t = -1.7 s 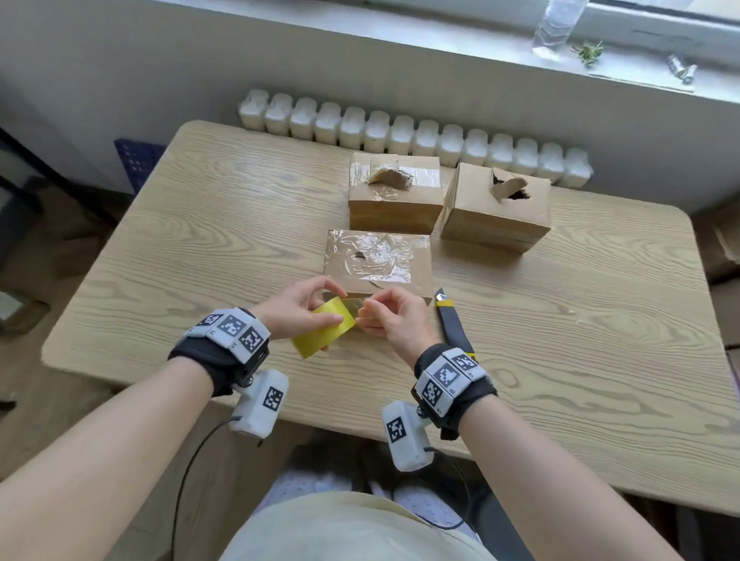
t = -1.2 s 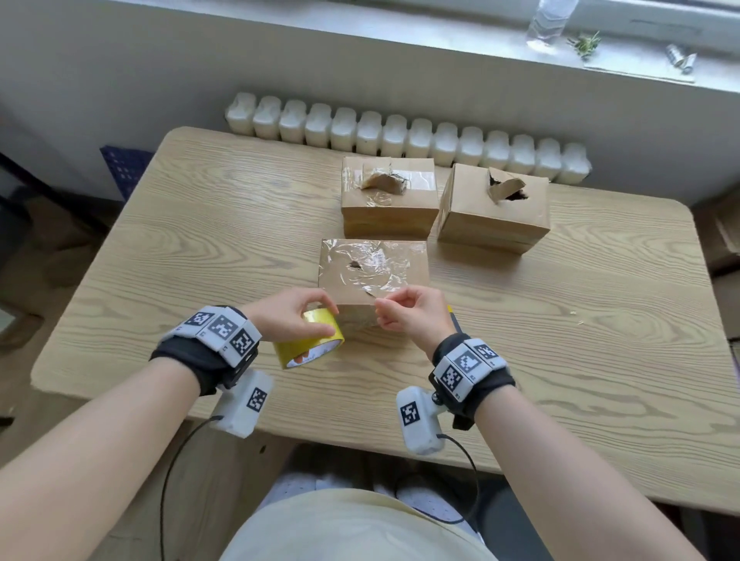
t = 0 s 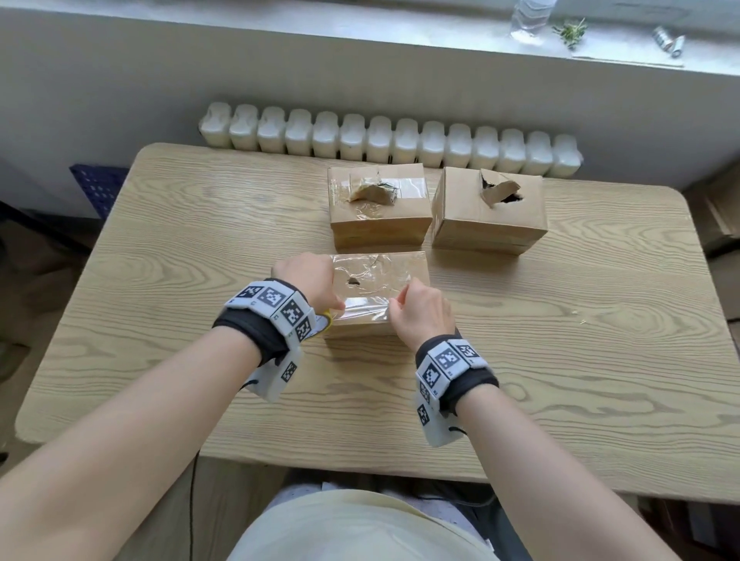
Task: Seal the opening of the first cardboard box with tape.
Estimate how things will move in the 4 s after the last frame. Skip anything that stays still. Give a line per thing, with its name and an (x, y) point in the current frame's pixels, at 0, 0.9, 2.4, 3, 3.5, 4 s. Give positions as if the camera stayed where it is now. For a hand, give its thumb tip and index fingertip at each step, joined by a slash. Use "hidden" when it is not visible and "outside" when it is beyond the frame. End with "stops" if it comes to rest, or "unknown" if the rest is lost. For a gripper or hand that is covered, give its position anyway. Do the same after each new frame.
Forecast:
yellow tape roll: (320, 319) (303, 319) (280, 330) (285, 335) stops
black and yellow utility knife: (458, 346) (458, 346) (460, 333) (352, 377) (335, 371) (339, 376)
left hand: (346, 302)/(323, 294) (331, 295)/(322, 302) (318, 321)/(309, 312) (319, 302)/(311, 306) stops
right hand: (398, 294)/(405, 297) (355, 343)/(359, 292) (451, 335)/(470, 327) (342, 342)/(339, 345) (331, 334)/(331, 345) (332, 335)/(334, 349)

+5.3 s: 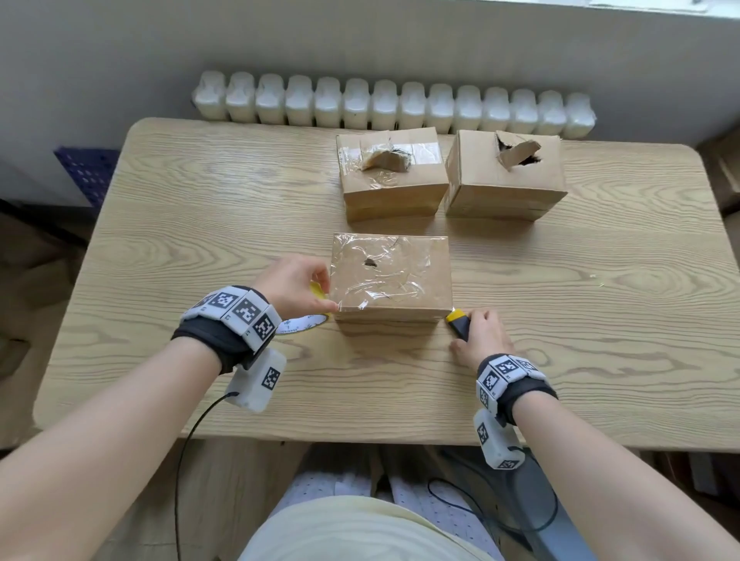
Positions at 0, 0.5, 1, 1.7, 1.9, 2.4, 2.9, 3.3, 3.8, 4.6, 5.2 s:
yellow tape roll: (301, 312) (303, 315) (303, 316) (296, 315) (294, 316) (280, 305) (277, 287) (296, 273) (315, 263) (291, 278) (299, 275)
black and yellow utility knife: (465, 329) (445, 322) (370, 368) (444, 356) (456, 351) (472, 356) (466, 337) stops
left hand: (339, 310)/(326, 295) (334, 308)/(326, 295) (336, 308)/(327, 294) (326, 307)/(320, 296) (324, 308)/(317, 296) (313, 295)/(307, 283) (312, 276)/(303, 264) (308, 261)/(331, 254) (338, 261)/(348, 229) (328, 260)/(289, 267) (336, 261)/(298, 266)
right hand: (455, 338)/(471, 320) (438, 305)/(442, 288) (361, 338)/(354, 338) (446, 364)/(442, 348) (460, 356)/(448, 341) (426, 347)/(412, 343) (374, 330)/(342, 294) (329, 250)/(340, 244) (346, 237)/(348, 237) (367, 247)/(369, 252) (381, 245)/(386, 253)

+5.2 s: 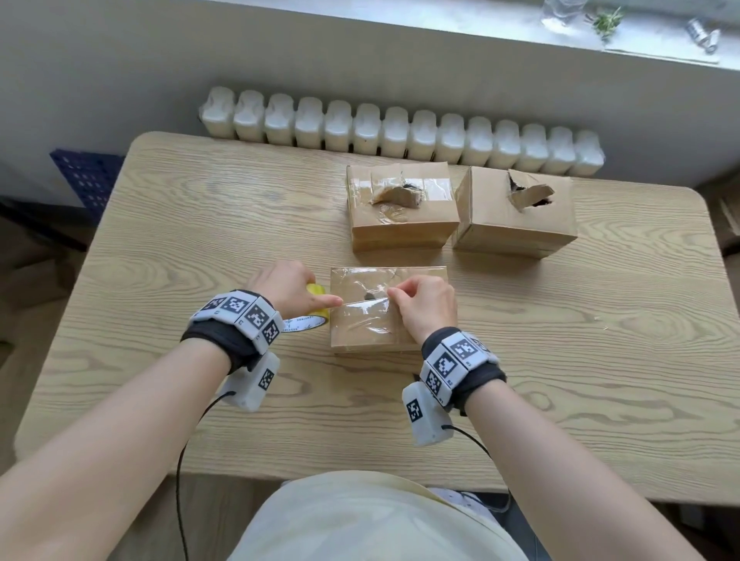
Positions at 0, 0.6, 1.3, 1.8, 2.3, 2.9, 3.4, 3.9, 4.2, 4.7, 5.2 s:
yellow tape roll: (304, 312) (306, 314) (304, 312) (292, 305) (346, 256) (317, 240) (347, 261) (377, 272) (376, 260) (395, 238) (340, 245)
taped cardboard box with a small hole and shipping label: (388, 309) (388, 309) (388, 309) (389, 307) (381, 287) (389, 278) (402, 288) (416, 293) (418, 292) (399, 287) (401, 281)
left hand: (343, 299)/(303, 302) (344, 300)/(304, 305) (319, 290)/(317, 296) (299, 293)/(294, 300) (356, 242)/(347, 245) (362, 231)/(346, 233) (393, 254)/(372, 248) (416, 254)/(388, 255) (422, 241)/(388, 245) (429, 212)/(386, 230) (390, 249)/(345, 244)
right hand: (389, 284)/(393, 292) (360, 339)/(372, 285) (344, 376)/(351, 277) (346, 355)/(325, 266) (380, 329)/(390, 223) (406, 323)/(425, 216) (425, 335)/(446, 232) (403, 342)/(415, 230) (414, 327)/(423, 225) (403, 323)/(434, 212) (429, 327)/(456, 228)

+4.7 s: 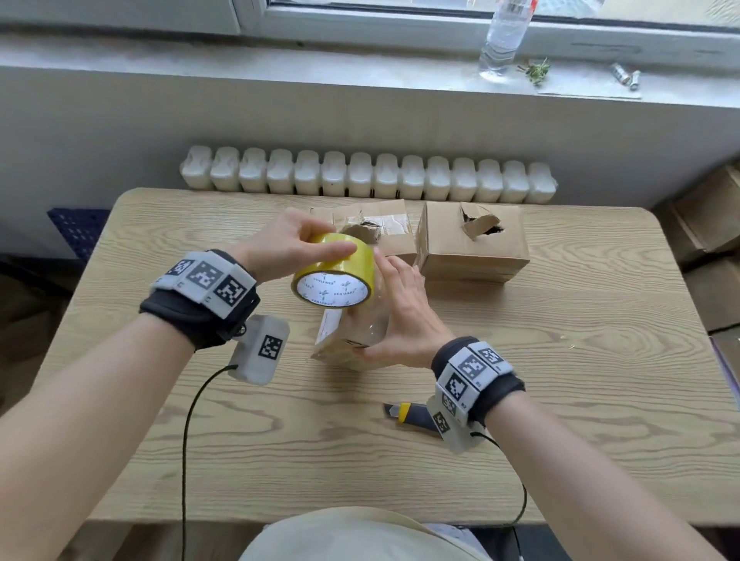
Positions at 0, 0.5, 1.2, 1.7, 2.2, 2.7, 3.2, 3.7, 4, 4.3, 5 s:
yellow tape roll: (334, 273) (292, 282) (363, 295) (373, 289) (306, 285) (294, 293) (300, 301) (285, 312) (279, 277) (308, 285) (315, 285)
taped cardboard box with a small hole and shipping label: (361, 318) (368, 310) (391, 314) (391, 315) (387, 309) (385, 308) (384, 305) (373, 308) (332, 303) (344, 319) (404, 320)
left hand: (359, 248)/(329, 266) (338, 282)/(298, 280) (404, 285)/(364, 287) (396, 274)/(370, 286) (341, 267)/(303, 271) (328, 288)/(289, 289) (332, 295)/(300, 297) (313, 292)/(277, 300) (290, 256)/(287, 273) (332, 258)/(339, 259) (360, 274)/(329, 284)
right hand: (350, 352)/(378, 246) (384, 355)/(404, 260) (415, 361)/(445, 267) (397, 356)/(407, 262) (396, 349)/(408, 264) (400, 349)/(407, 267) (361, 351)/(367, 261) (334, 356)/(318, 266) (332, 344)/(339, 243) (340, 358)/(362, 251) (413, 362)/(420, 267)

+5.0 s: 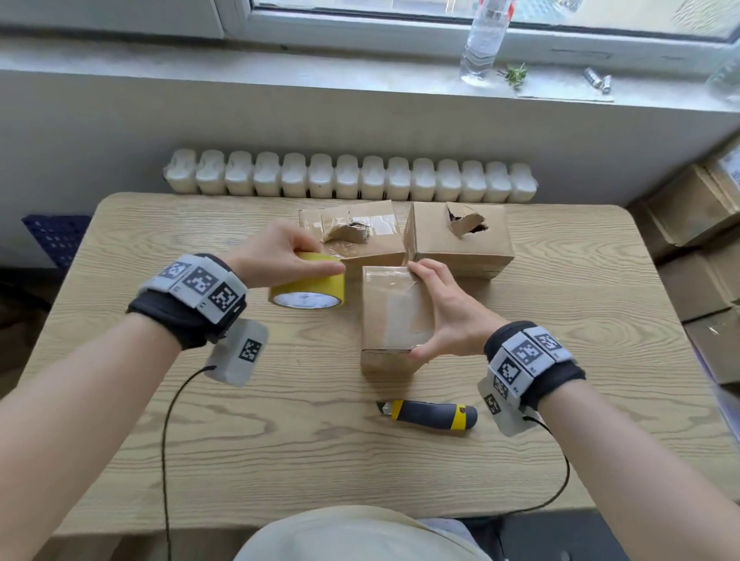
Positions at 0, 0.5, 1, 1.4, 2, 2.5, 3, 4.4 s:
yellow tape roll: (308, 283) (313, 301) (307, 299) (322, 303) (305, 317) (283, 329) (287, 337) (284, 336)
taped cardboard box with a small hole and shipping label: (395, 317) (396, 317) (376, 318) (336, 334) (357, 340) stops
black and yellow utility knife: (429, 414) (429, 414) (429, 414) (429, 414) (429, 414) (429, 414) (429, 414) (338, 375)
left hand: (352, 272)/(322, 283) (352, 293)/(315, 294) (343, 275)/(303, 290) (337, 292)/(315, 303) (331, 306)/(302, 315) (320, 319)/(307, 310) (320, 319)/(309, 314) (317, 308)/(311, 309)
right hand: (405, 358)/(409, 264) (406, 363)/(412, 254) (363, 354)/(356, 252) (376, 369)/(379, 272) (403, 376)/(402, 294) (409, 376)/(402, 291) (408, 381)/(423, 292) (330, 356)/(328, 362)

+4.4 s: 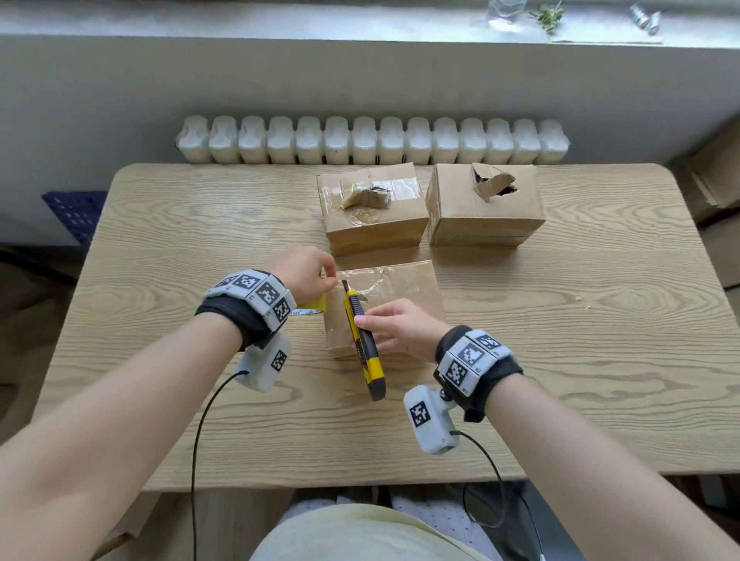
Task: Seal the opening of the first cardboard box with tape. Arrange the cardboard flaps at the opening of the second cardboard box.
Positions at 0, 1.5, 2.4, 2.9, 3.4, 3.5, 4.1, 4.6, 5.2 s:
yellow tape roll: (308, 304) (283, 325) (285, 324) (290, 329) stops
taped cardboard box with a small hole and shipping label: (385, 305) (385, 305) (385, 305) (385, 305) (385, 305) (385, 305) (366, 276) (243, 252) (231, 216)
black and yellow utility knife: (364, 342) (479, 326) (469, 333) (461, 339) (461, 339) (461, 339) (461, 339) hidden hidden
left hand: (340, 275)/(333, 277) (305, 302)/(292, 301) (311, 338)/(316, 308) (318, 344)/(321, 314) (344, 323)/(339, 287) (347, 320)/(332, 283) (317, 293)/(305, 269) (199, 278)/(188, 238) (196, 247)/(180, 215)
right hand: (355, 323)/(353, 330) (465, 328)/(481, 320) (427, 290)/(444, 257) (344, 325)/(353, 282) (379, 314)/(378, 279) (407, 303)/(414, 267) (418, 304)/(415, 262) (298, 271)/(298, 238) (275, 242)/(286, 206)

